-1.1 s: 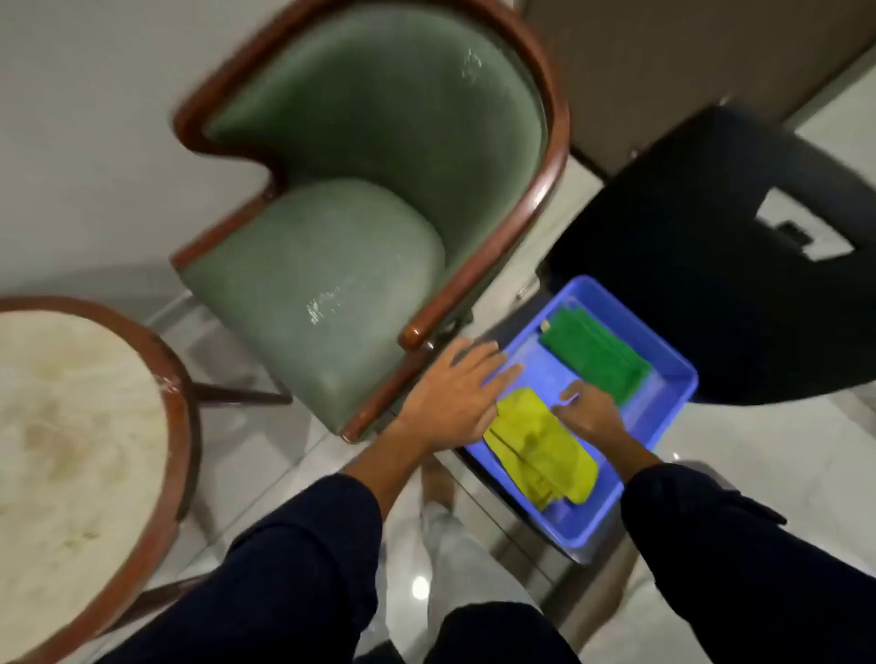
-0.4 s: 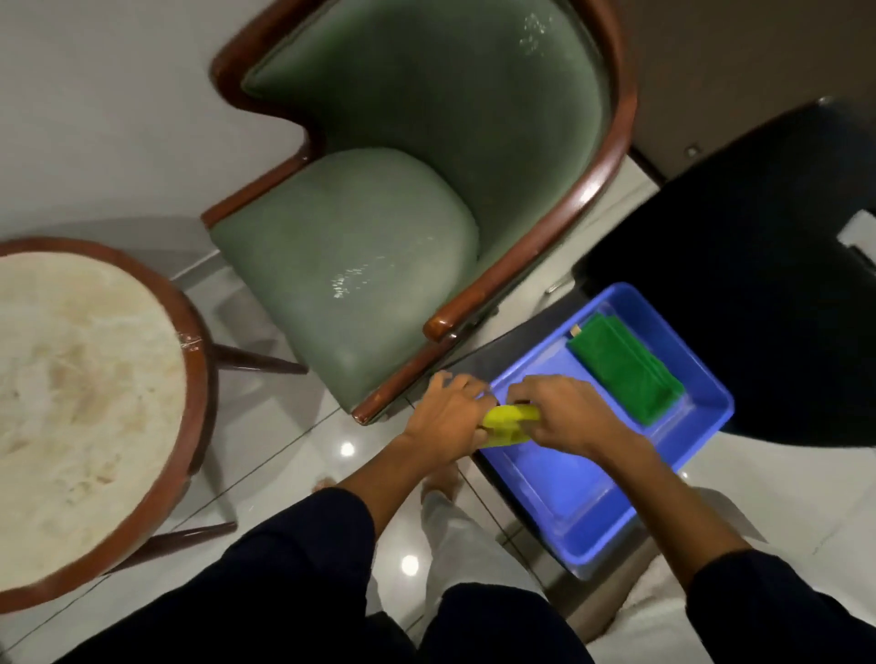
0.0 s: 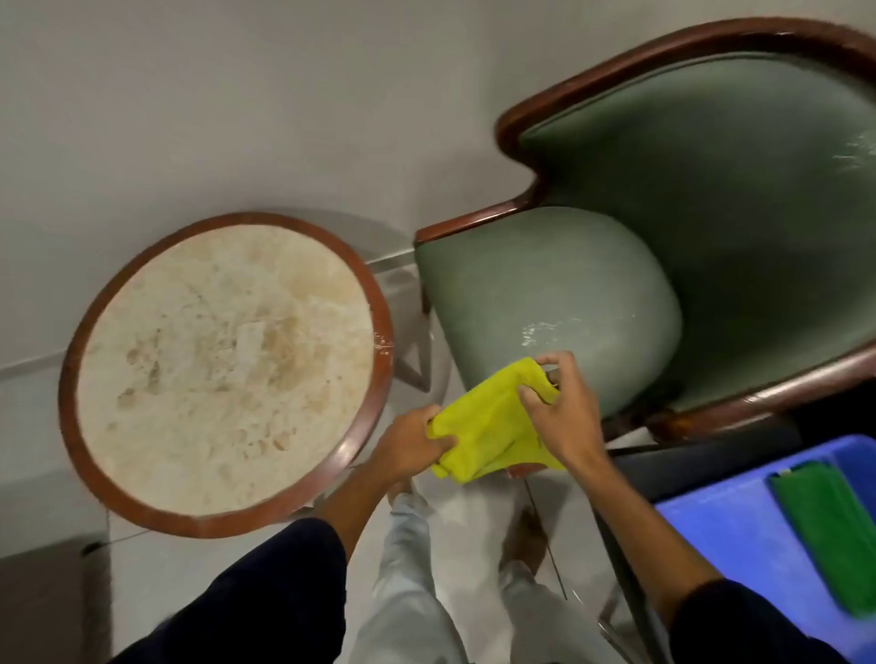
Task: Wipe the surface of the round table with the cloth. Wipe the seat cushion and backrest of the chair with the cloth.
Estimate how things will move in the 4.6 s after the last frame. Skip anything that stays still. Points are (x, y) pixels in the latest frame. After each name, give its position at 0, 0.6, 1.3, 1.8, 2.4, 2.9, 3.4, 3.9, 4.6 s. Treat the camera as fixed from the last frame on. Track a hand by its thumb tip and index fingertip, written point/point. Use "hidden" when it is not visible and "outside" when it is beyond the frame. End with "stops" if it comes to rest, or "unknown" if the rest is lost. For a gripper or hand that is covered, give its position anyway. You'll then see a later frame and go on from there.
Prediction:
yellow cloth: (495, 422) (388, 305) (368, 300) (342, 331) (517, 305) (574, 242) (518, 291) (603, 321) (515, 371)
left hand: (448, 439)/(436, 429) (257, 345)/(238, 323) (245, 338)/(230, 323) (307, 325)/(295, 324) (494, 354)/(469, 323) (482, 287)/(473, 262) (466, 277)/(465, 261) (457, 284)/(460, 261) (516, 337)/(552, 319)
right hand: (508, 391)/(513, 368) (331, 289)/(371, 274) (327, 323)/(342, 295) (354, 353)/(396, 360) (550, 296)/(572, 275) (564, 252)/(583, 233) (493, 312)/(512, 292) (578, 323)/(608, 319) (542, 379)/(547, 373)

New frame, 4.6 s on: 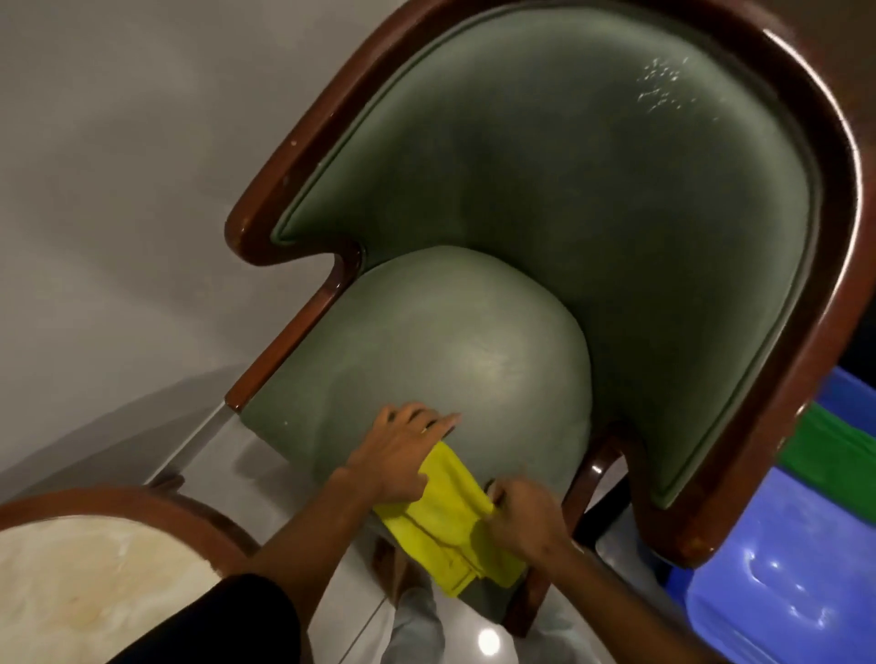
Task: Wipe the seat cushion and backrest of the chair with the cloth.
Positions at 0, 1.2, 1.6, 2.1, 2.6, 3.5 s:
yellow cloth: (448, 520) (662, 14) (494, 57) (782, 198) (473, 90) (689, 399)
left hand: (423, 474)/(450, 418) (361, 150)/(296, 69) (409, 144)/(332, 74) (409, 154)/(335, 73) (398, 116)/(334, 77) (576, 325)/(561, 408)
right hand: (484, 513)/(484, 497) (597, 43)/outside (507, 135)/(470, 85) (706, 268)/(740, 230) (414, 163)/(415, 92) (677, 402)/(698, 310)

